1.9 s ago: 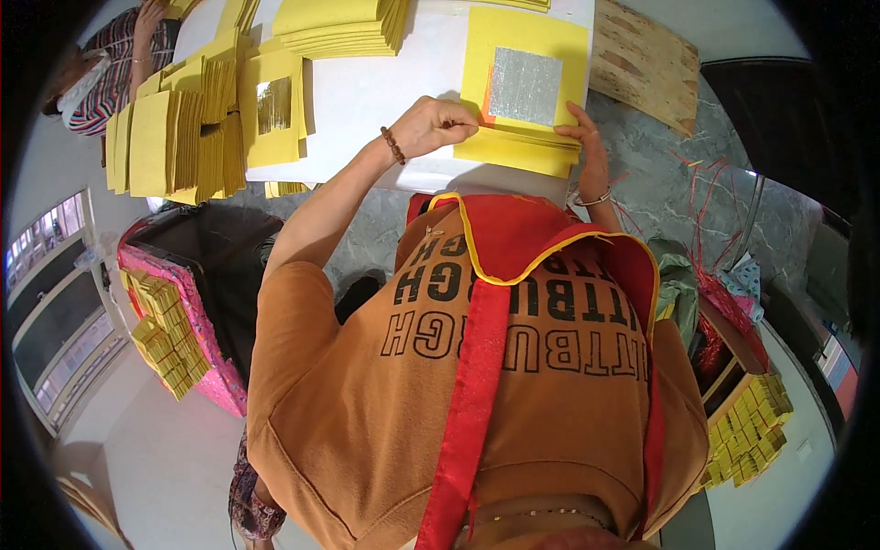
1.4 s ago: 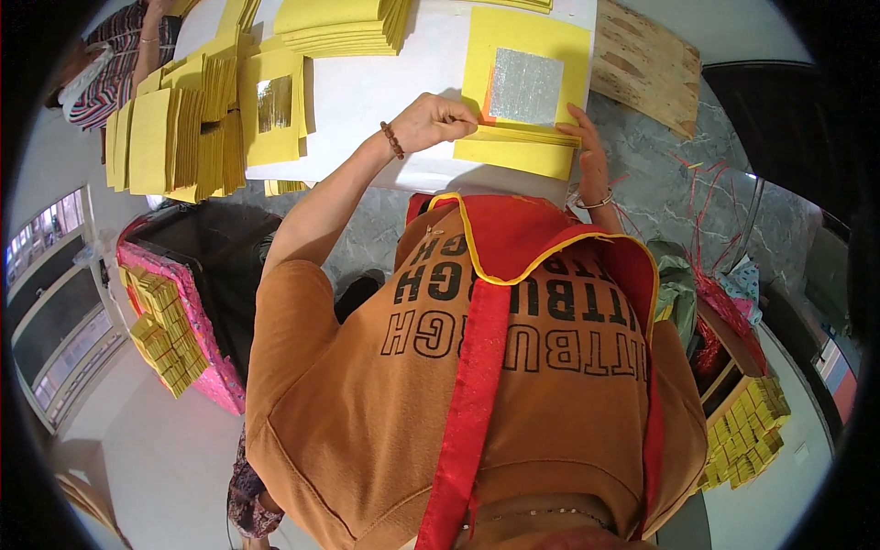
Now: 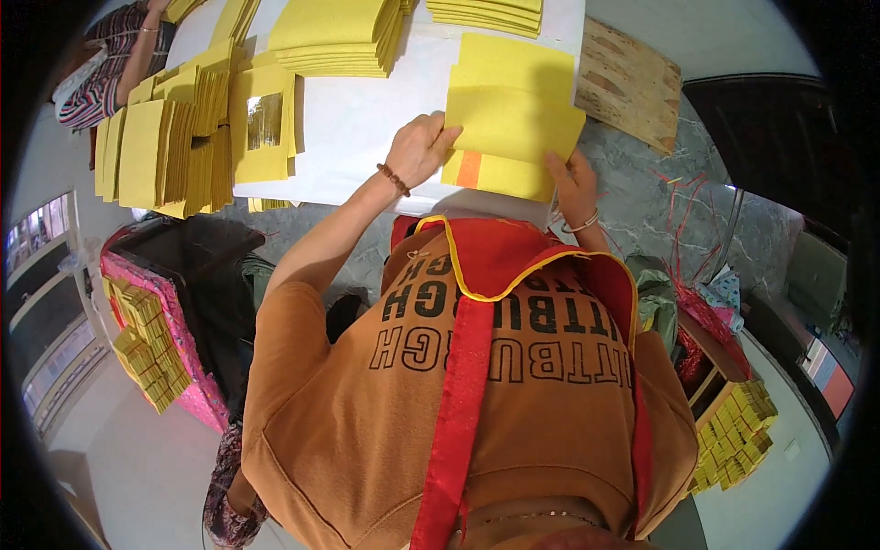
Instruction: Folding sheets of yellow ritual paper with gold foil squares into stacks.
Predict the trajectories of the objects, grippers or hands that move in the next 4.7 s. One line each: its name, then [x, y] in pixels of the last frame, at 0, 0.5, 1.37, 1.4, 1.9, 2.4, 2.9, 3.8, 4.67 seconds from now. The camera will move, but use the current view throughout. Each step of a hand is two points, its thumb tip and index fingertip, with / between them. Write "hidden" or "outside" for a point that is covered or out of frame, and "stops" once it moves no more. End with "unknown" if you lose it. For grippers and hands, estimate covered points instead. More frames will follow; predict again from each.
stack of yellow foil-square paper: [506, 173] [506, 173] [506, 173] [506, 173] [506, 173] [506, 173] [506, 173] [506, 173] [508, 113]
bundle of yellow paper sheets: [513, 122] [506, 110] [506, 112] [506, 113] [506, 113] outside outside stops
left hand: [456, 129]/[445, 132] [458, 112]/[442, 118] [492, 172]/[504, 129] [493, 173]/[503, 129] [489, 146]/[505, 121] [469, 2]/outside [473, 12]/outside [457, 113]/[464, 96] [466, 110]/[453, 89]
right hand: [547, 158]/[546, 143] [544, 131]/[560, 115] [536, 132]/[554, 120] [535, 133]/[556, 121] [551, 142]/[551, 126] [564, 145]/[561, 132] [559, 146]/[557, 138] [547, 143]/[552, 126] [562, 141]/[564, 115]

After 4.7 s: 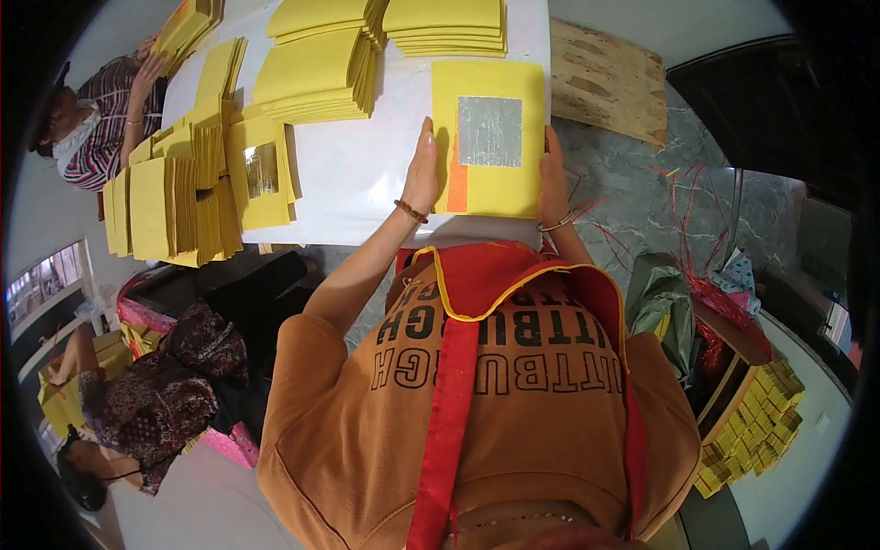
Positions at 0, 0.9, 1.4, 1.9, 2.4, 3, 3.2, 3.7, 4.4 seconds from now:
stack of yellow foil-square paper: [487, 136] [486, 202] stops
left hand: [446, 140]/[433, 120] [445, 216]/[456, 183] [446, 215]/[455, 183] [446, 191]/[443, 183] [446, 164]/[446, 163] [446, 174]/[450, 177] [448, 173]/[451, 176] [448, 176]/[452, 178] [450, 183]/[450, 186]
right hand: [543, 155]/[544, 129] [521, 185]/[520, 172] [526, 181]/[523, 171] [551, 166]/[527, 164] [522, 186]/[527, 155] [555, 189]/[528, 156] [536, 186]/[529, 158] stops

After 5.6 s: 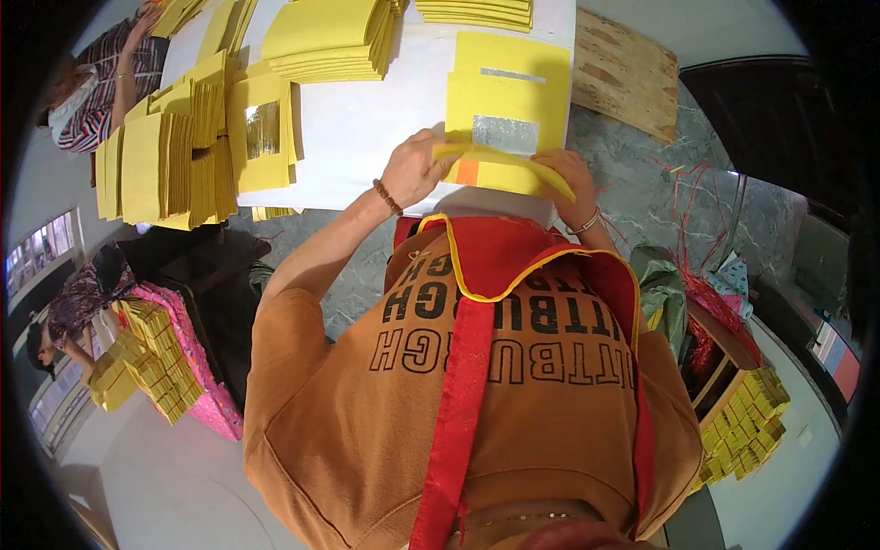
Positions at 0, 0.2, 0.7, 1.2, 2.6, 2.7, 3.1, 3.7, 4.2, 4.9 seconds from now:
stack of yellow foil-square paper: [510, 58] [510, 58] [510, 58] [510, 58] [510, 58] [510, 58] [510, 58] [510, 58] [507, 113] [506, 113]
bundle of yellow paper sheets: [505, 132] [507, 122] [505, 115] [506, 115] [505, 115] [508, 107] outside outside outside outside
left hand: [448, 162]/[462, 148] [458, 136]/[458, 132] [462, 120]/[444, 124] [470, 124]/[458, 83] [495, 145]/[516, 117] [492, 136]/[513, 107] outside [471, 11]/outside [463, 23]/outside [457, 82]/[451, 56]
right hand: [536, 178]/[535, 161] [536, 156]/[542, 133] [539, 139]/[553, 114] [542, 134]/[556, 113] [561, 152]/[563, 134] [575, 153]/[566, 136] [577, 152]/[560, 137] [574, 155]/[560, 141] [562, 154]/[558, 139] [580, 154]/[574, 137]

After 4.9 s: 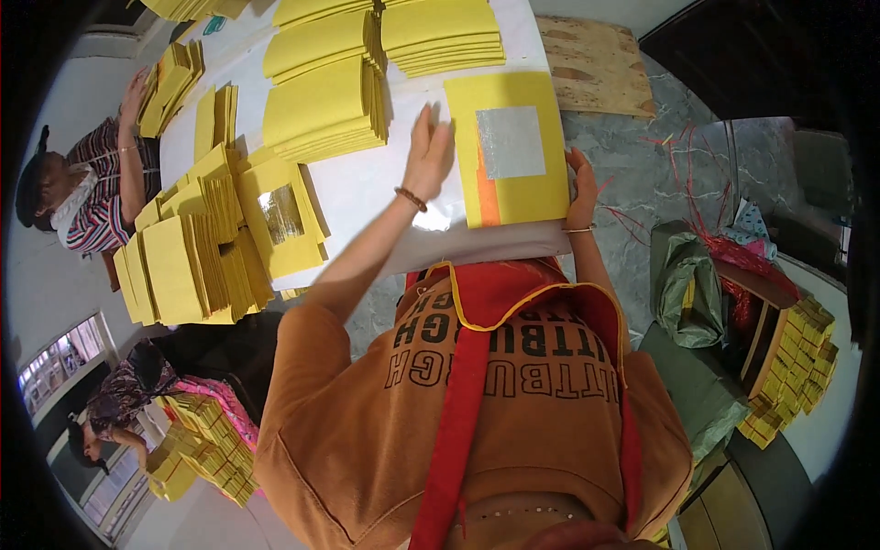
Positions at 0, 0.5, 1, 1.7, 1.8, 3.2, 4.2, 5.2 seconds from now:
stack of yellow foil-square paper: [507, 147] [510, 163] stops
left hand: [456, 130]/[442, 105] [466, 175]/[449, 149] [464, 174]/[446, 148] [487, 237]/[489, 218] [487, 234]/[488, 216] [480, 204]/[481, 205] [482, 214]/[493, 173] [471, 166]/[463, 156]
right hand: [582, 166]/[571, 150] [575, 172]/[560, 160] [559, 168]/[556, 156] [563, 174]/[563, 154] [563, 174]/[564, 154] [577, 166]/[553, 158] [544, 184]/[548, 179] [549, 170]/[553, 146]

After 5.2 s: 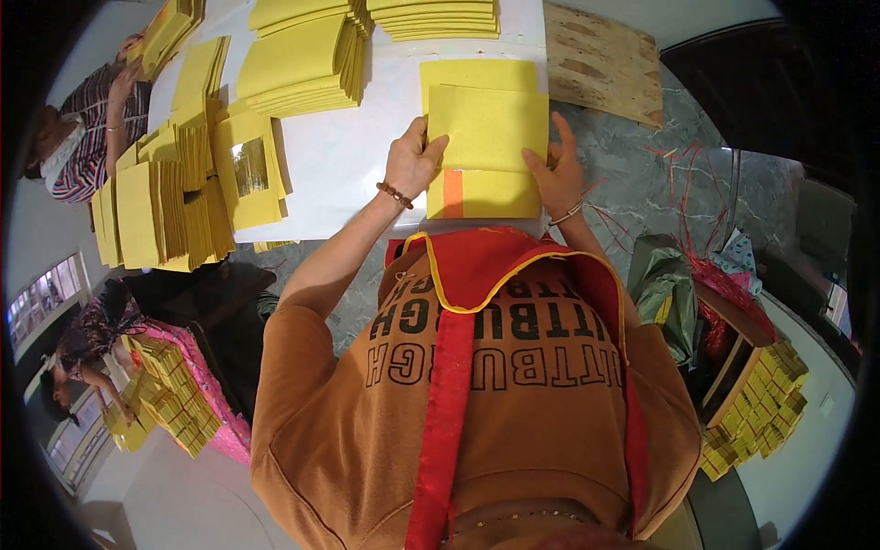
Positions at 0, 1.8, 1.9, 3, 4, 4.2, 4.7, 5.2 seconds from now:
bundle of yellow paper sheets: [487, 128] [499, 108] [502, 84] outside hidden hidden hidden hidden
left hand: [443, 137]/[437, 126] [480, 124]/[497, 86] [480, 111]/[496, 67] [419, 23]/outside [444, 216]/[461, 186] [449, 207]/[458, 184] [445, 182]/[447, 180] [441, 182]/[447, 183]
right hand: [527, 153]/[536, 129] [549, 157]/[560, 140] [548, 157]/[560, 141] [528, 161]/[540, 140] [516, 163]/[517, 152] [529, 156]/[521, 150] [548, 146]/[524, 145] [550, 147]/[526, 143]

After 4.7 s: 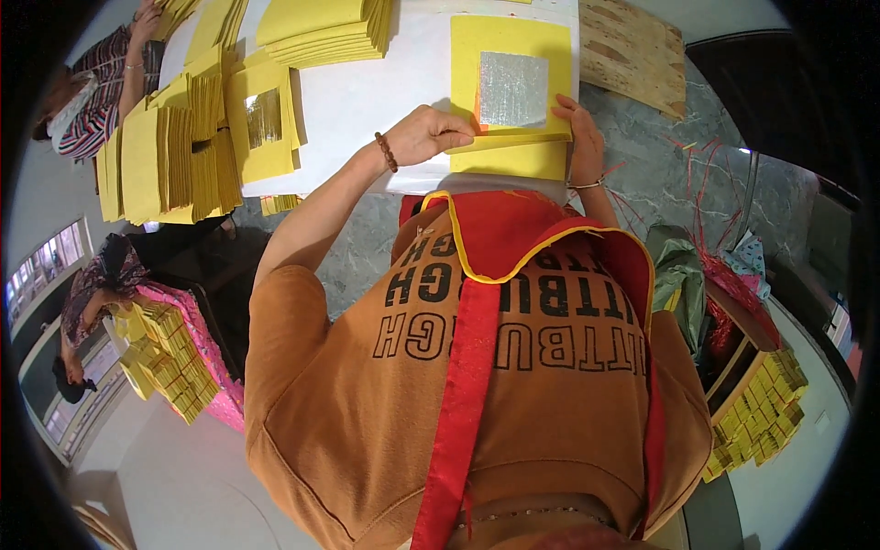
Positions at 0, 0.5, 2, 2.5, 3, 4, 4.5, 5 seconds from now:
bundle of yellow paper sheets: [512, 91] [512, 90] [514, 91] [509, 111] [508, 94] [507, 95] [510, 82] outside
left hand: [470, 138]/[470, 137] [465, 139]/[470, 140] [449, 126]/[475, 99] [451, 139]/[465, 129] [459, 110]/[450, 82] [497, 157]/[512, 117] [495, 109]/[521, 88] outside
right hand: [577, 112]/[552, 110] [578, 114]/[554, 108] [554, 128]/[554, 113] [555, 155]/[552, 141] [550, 116]/[572, 92] [542, 125]/[550, 100] [579, 127]/[570, 101] [565, 126]/[561, 99]

